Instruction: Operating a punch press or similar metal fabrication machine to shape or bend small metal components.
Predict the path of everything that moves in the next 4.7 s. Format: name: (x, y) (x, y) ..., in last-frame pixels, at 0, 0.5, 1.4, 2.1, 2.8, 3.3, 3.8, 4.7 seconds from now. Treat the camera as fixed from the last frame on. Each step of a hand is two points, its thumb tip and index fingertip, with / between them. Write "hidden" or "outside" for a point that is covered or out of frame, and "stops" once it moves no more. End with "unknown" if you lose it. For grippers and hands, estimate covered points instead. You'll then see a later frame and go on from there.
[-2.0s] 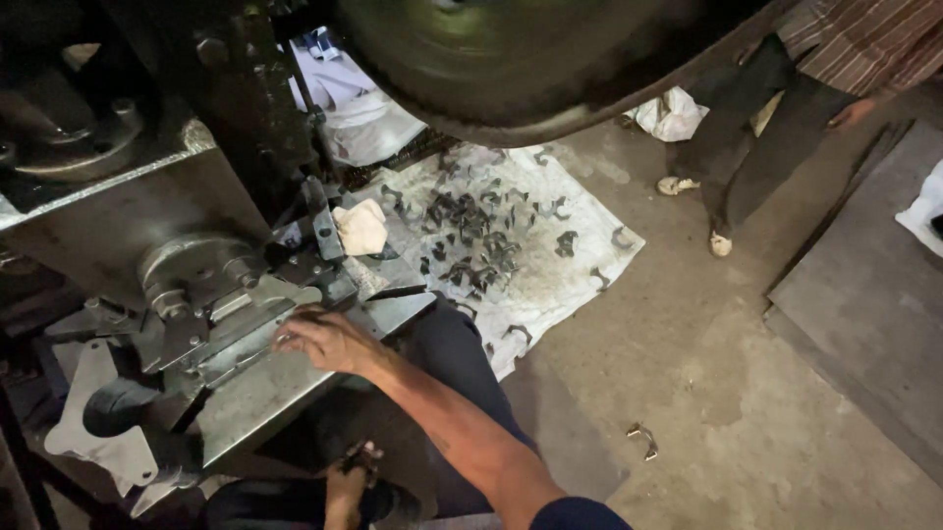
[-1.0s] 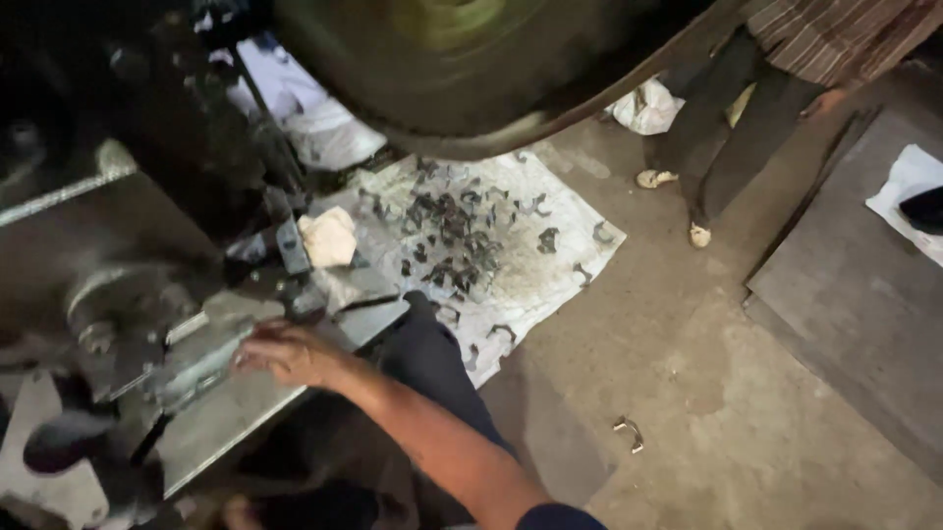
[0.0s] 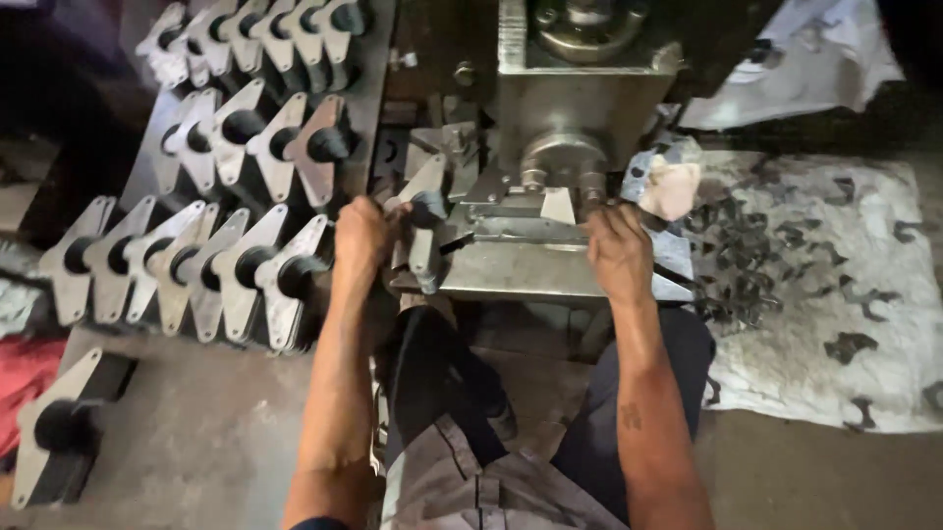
flat steel bracket plate: (413, 194) (499, 261) (500, 232) (512, 331) (540, 352) (511, 257) (572, 200) (569, 226)
left hand: (406, 206)/(373, 219) (488, 237)/(481, 233) (498, 294)/(490, 284) (489, 308)/(489, 313) (515, 336)/(513, 338) (501, 242)/(510, 233) (542, 327)/(554, 319) (412, 213)/(377, 225)
right hand: (600, 225)/(599, 214) (607, 239)/(578, 256) (531, 227)/(513, 254) (828, 285)/(836, 281) (905, 324)/(939, 359) (522, 279)/(517, 265) (570, 242)/(559, 235) (568, 243)/(589, 213)

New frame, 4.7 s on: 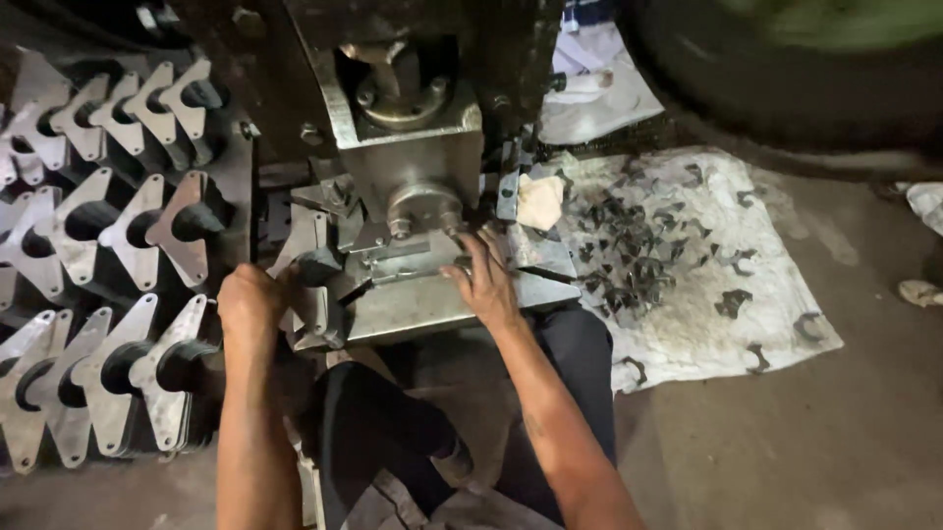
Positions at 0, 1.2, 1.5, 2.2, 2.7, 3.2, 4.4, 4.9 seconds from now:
flat steel bracket plate: (292, 258) (397, 258) (390, 260) (423, 257) (447, 223) (441, 245) hidden hidden
flat steel bracket plate: hidden (288, 271) (288, 271) (288, 271) (288, 271) (298, 249) (393, 265) (422, 260)
left hand: (294, 266)/(258, 285) (392, 253)/(384, 273) (401, 326)/(395, 317) (398, 257)/(396, 240) (412, 307)/(416, 294) (296, 259)/(273, 280) (394, 271)/(386, 284) (417, 281)/(400, 253)
right hand: (446, 263)/(455, 232) (420, 273)/(422, 289) (416, 274)/(414, 295) (459, 259)/(444, 248) (460, 266)/(434, 259) (443, 261)/(449, 234) (418, 277)/(416, 292) (467, 247)/(445, 273)

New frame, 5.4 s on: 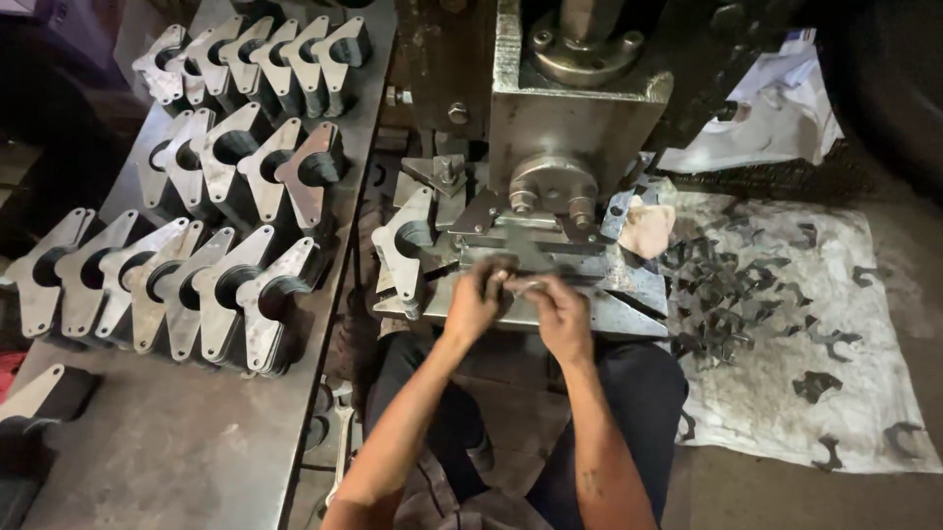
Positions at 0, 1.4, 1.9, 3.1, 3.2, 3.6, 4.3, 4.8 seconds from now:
flat steel bracket plate: (523, 253) (555, 233) hidden hidden hidden hidden hidden hidden
flat steel bracket plate: (387, 241) (484, 289) (492, 255) (506, 271) (528, 259) (555, 240) (538, 246) (635, 217)
flat steel bracket plate: hidden (386, 242) (386, 242) (386, 242) (386, 242) (386, 242) (392, 222) (484, 269)
left hand: (505, 277)/(511, 264) (480, 274)/(476, 291) (491, 240)/(488, 261) (496, 258)/(505, 254) (504, 274)/(515, 268) (493, 316)/(499, 310) (376, 229)/(361, 240) (481, 269)/(478, 282)
right hand: (539, 287)/(531, 284) (586, 254)/(584, 241) (521, 278)/(503, 295) (536, 295)/(525, 282) (531, 287)/(521, 278) (548, 284)/(533, 269) (540, 265)/(561, 236) (637, 247)/(627, 242)

